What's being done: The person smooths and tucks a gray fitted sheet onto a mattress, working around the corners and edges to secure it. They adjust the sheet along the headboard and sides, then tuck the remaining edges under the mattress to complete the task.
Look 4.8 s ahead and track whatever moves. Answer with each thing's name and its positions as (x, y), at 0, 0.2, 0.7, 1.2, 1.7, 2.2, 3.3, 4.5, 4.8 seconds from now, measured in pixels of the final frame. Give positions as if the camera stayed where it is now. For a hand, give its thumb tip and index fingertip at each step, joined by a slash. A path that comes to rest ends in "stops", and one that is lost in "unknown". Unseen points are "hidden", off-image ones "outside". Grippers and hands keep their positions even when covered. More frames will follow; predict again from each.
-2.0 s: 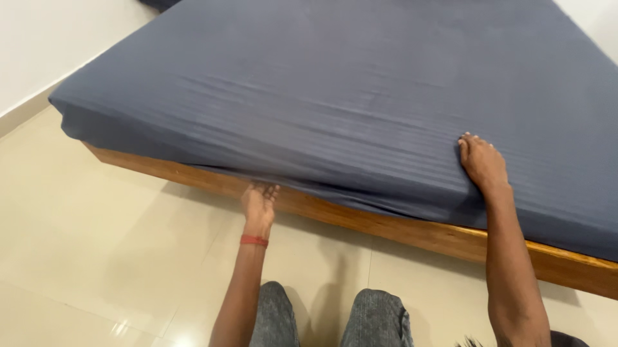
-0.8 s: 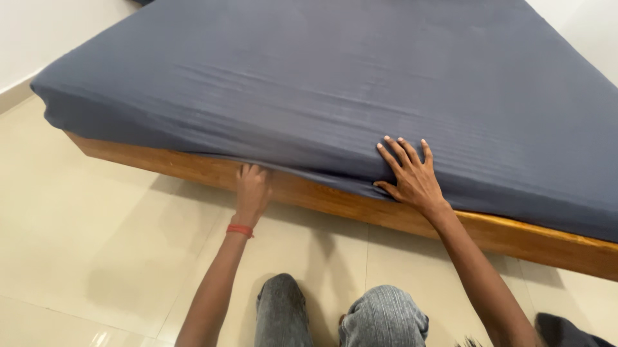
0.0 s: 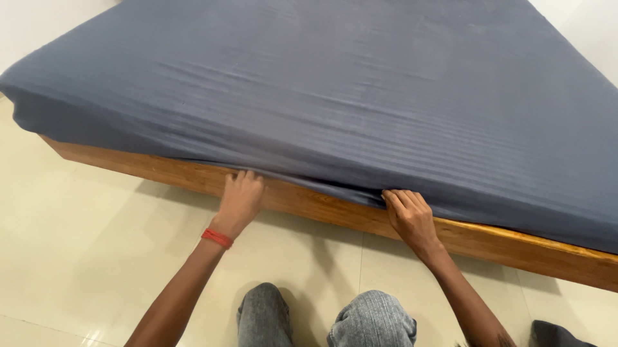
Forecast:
gray fitted sheet: (323, 101) (321, 100) (314, 103) (309, 102) (310, 113) (307, 113) (311, 93) (303, 99) (302, 98)
mattress: (323, 111) (323, 111) (323, 111) (323, 111) (323, 111) (323, 111) (309, 99) (304, 109) (295, 104)
left hand: (261, 190)/(258, 181) (255, 191)/(261, 179) (305, 176)/(299, 176) (326, 176)/(343, 145) (337, 180)/(363, 162) (324, 167)/(348, 146) (323, 124)/(342, 99) (292, 203)/(306, 192) (278, 201)/(282, 195)
right hand: (386, 199)/(384, 192) (391, 202)/(388, 192) (378, 200)/(375, 192) (383, 193)/(380, 185) (380, 196)/(377, 191) (374, 195)/(371, 182) (379, 164)/(370, 159) (394, 163)/(384, 160) (392, 164)/(382, 161)

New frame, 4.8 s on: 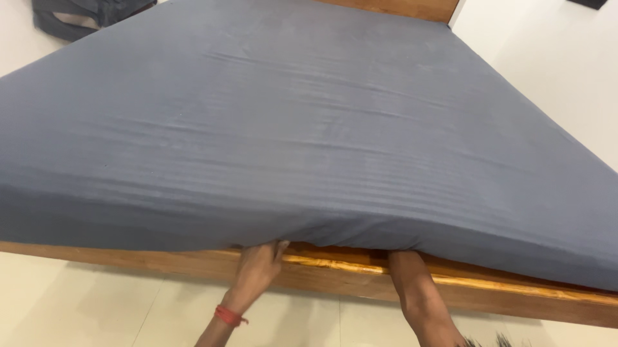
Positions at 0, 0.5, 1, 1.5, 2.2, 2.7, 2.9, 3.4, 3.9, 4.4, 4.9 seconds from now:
gray fitted sheet: (299, 133) (306, 127) (313, 130) (314, 130) (311, 135) (305, 136) (302, 130) (267, 140) (209, 105) (187, 70) (184, 35)
mattress: (299, 143) (304, 136) (309, 140) (310, 141) (259, 116) stops
left hand: (285, 249)/(288, 241) (237, 206)/(242, 201) (217, 191)/(224, 186) (199, 205)/(208, 201) (184, 196)/(196, 191) (76, 238)/(71, 219) outside (50, 259)/(48, 250) outside outside outside
right hand: (395, 194)/(383, 191) (396, 193)/(382, 189) (403, 200)/(386, 197) (345, 219)/(344, 221) (330, 252)/(326, 196) (329, 250)/(320, 196) (331, 245)/(322, 190) (183, 216)/(183, 164) (90, 156)/(88, 129) (16, 107)/(19, 90) outside

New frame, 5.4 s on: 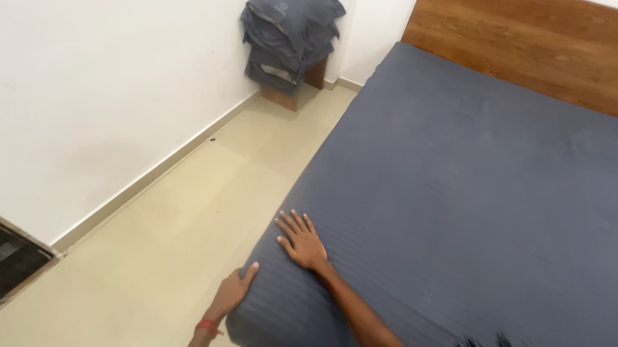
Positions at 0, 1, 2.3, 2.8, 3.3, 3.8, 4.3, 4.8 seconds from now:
gray fitted sheet: (444, 207) (388, 303) (350, 325) (337, 308) (365, 284) (361, 274) (374, 266) (374, 264)
mattress: (444, 212) (444, 212) (334, 342) (326, 320) (324, 316) (325, 302) (333, 296) (371, 307)
left hand: (255, 264)/(245, 274) (239, 292)/(248, 282) (237, 286)/(247, 273) (251, 314)/(254, 276) (280, 260)/(277, 241) (269, 241)/(267, 234) (267, 222)/(267, 224) (267, 225)/(271, 221)
right hand: (279, 240)/(278, 220) (272, 269)/(282, 248) (263, 317)/(264, 300) (272, 297)/(268, 281) (269, 299)/(266, 282) (270, 298)/(264, 278) (274, 302)/(264, 293) outside/(315, 328)

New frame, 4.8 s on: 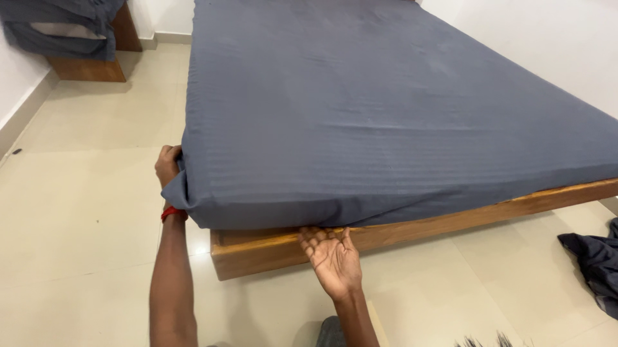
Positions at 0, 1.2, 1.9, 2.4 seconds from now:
gray fitted sheet: (348, 111) (383, 113) (375, 115) (376, 119)
left hand: (182, 156)/(186, 148) (213, 197)/(214, 194) (182, 190)/(192, 183) (229, 212)/(200, 185)
right hand: (347, 231)/(315, 223) (292, 206)/(267, 205) (365, 208)/(350, 210) (351, 206)/(339, 195)

